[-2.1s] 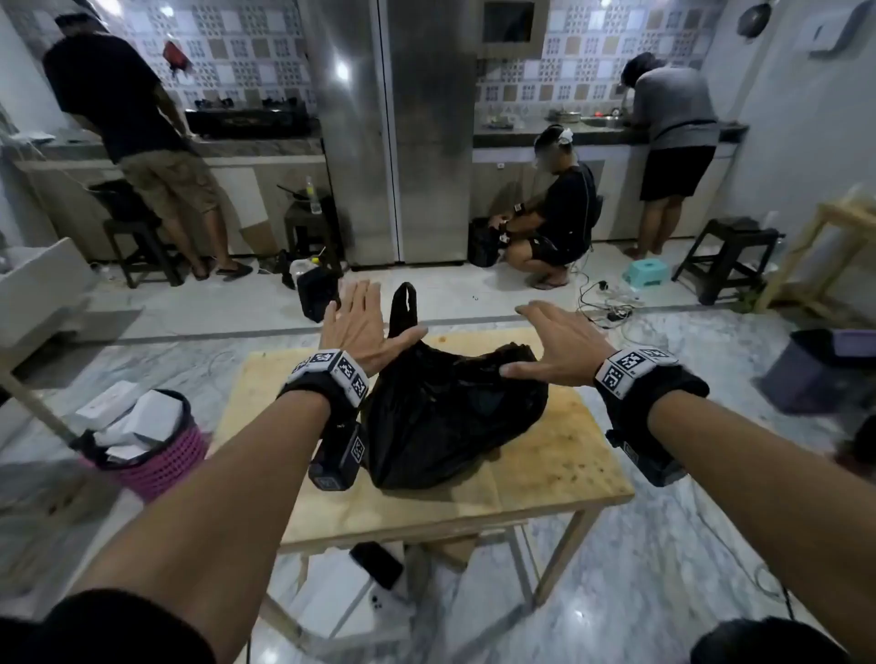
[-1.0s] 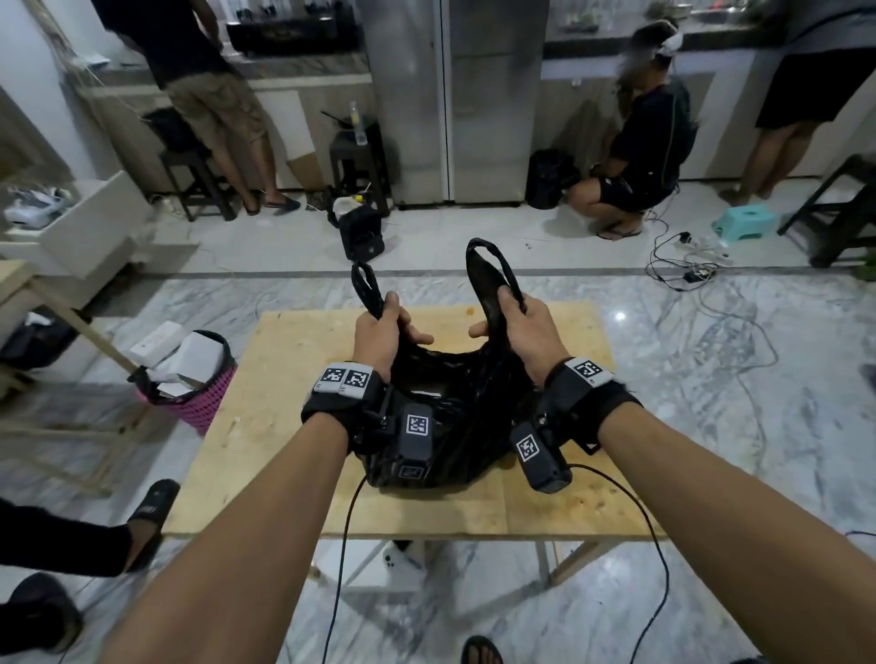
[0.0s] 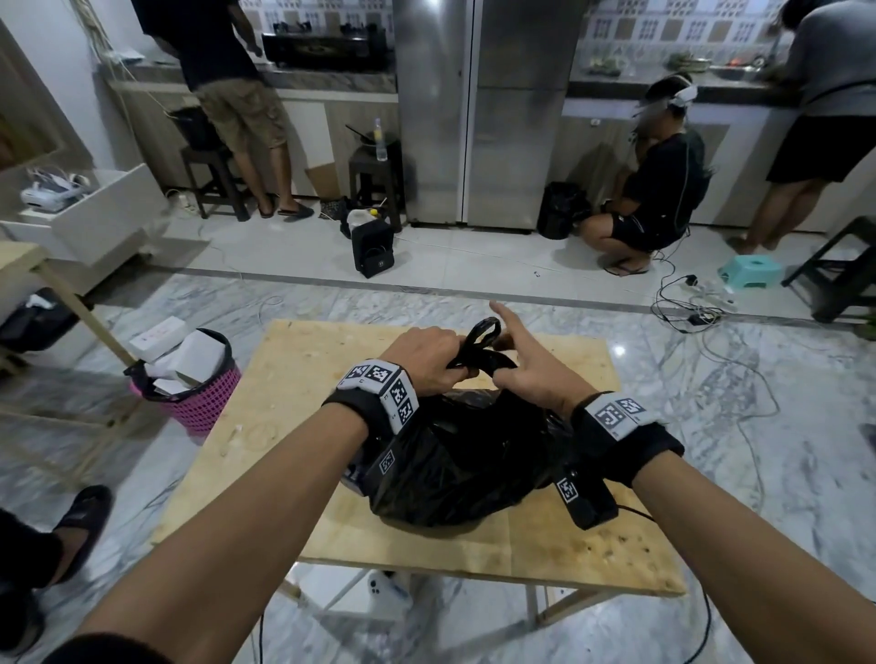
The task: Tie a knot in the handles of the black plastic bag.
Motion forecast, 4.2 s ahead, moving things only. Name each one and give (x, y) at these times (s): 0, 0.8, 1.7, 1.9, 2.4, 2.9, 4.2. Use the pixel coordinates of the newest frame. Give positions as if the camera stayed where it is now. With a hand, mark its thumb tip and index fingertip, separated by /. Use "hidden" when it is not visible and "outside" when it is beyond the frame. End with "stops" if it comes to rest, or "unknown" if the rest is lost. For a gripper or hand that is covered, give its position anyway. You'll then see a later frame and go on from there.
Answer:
left hand: (475, 367)/(457, 357) (456, 374)/(438, 366) (463, 362)/(450, 381) (469, 366)/(458, 384) (432, 354)/(432, 361) (432, 377)/(432, 382) (433, 368)/(427, 370)
right hand: (490, 373)/(488, 303) (473, 338)/(476, 343) (470, 423)/(489, 404) (463, 407)/(483, 395) (478, 396)/(485, 403) (531, 459)/(538, 473) (503, 423)/(508, 436)

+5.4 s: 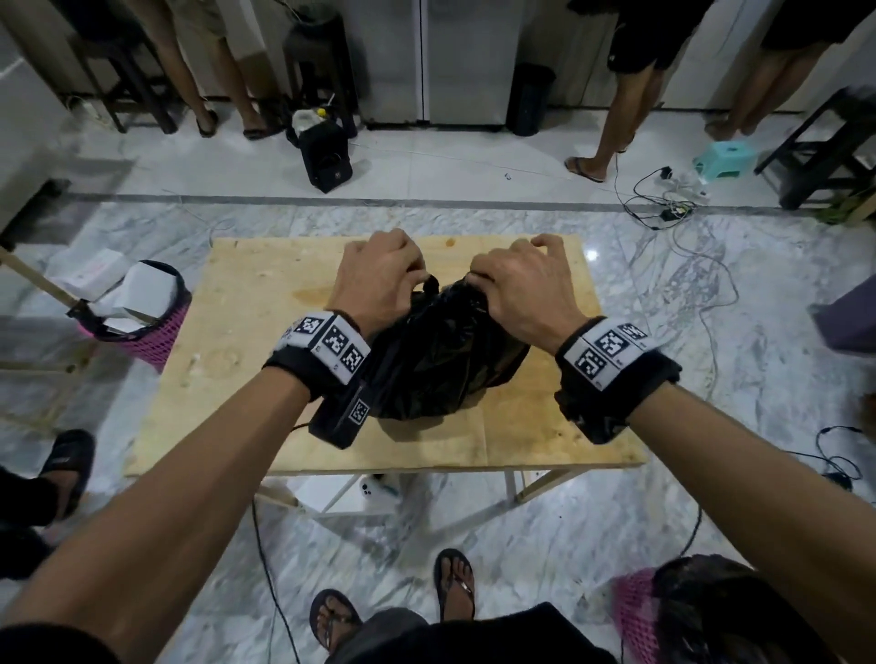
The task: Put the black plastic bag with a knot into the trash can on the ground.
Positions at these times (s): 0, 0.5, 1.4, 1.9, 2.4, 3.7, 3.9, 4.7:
black plastic bag with handles: (445, 352) (439, 353) (439, 356) (448, 358) (511, 441) outside outside outside
left hand: (419, 272)/(415, 273) (426, 334)/(410, 334) (424, 357)/(431, 292) (413, 357)/(426, 311) (470, 416)/(492, 385) outside outside/(801, 654) (715, 643)/(739, 632)
right hand: (476, 274)/(485, 287) (448, 271)/(449, 264) (494, 365)/(462, 280) (502, 372)/(478, 292) (575, 480)/(566, 386) outside outside outside

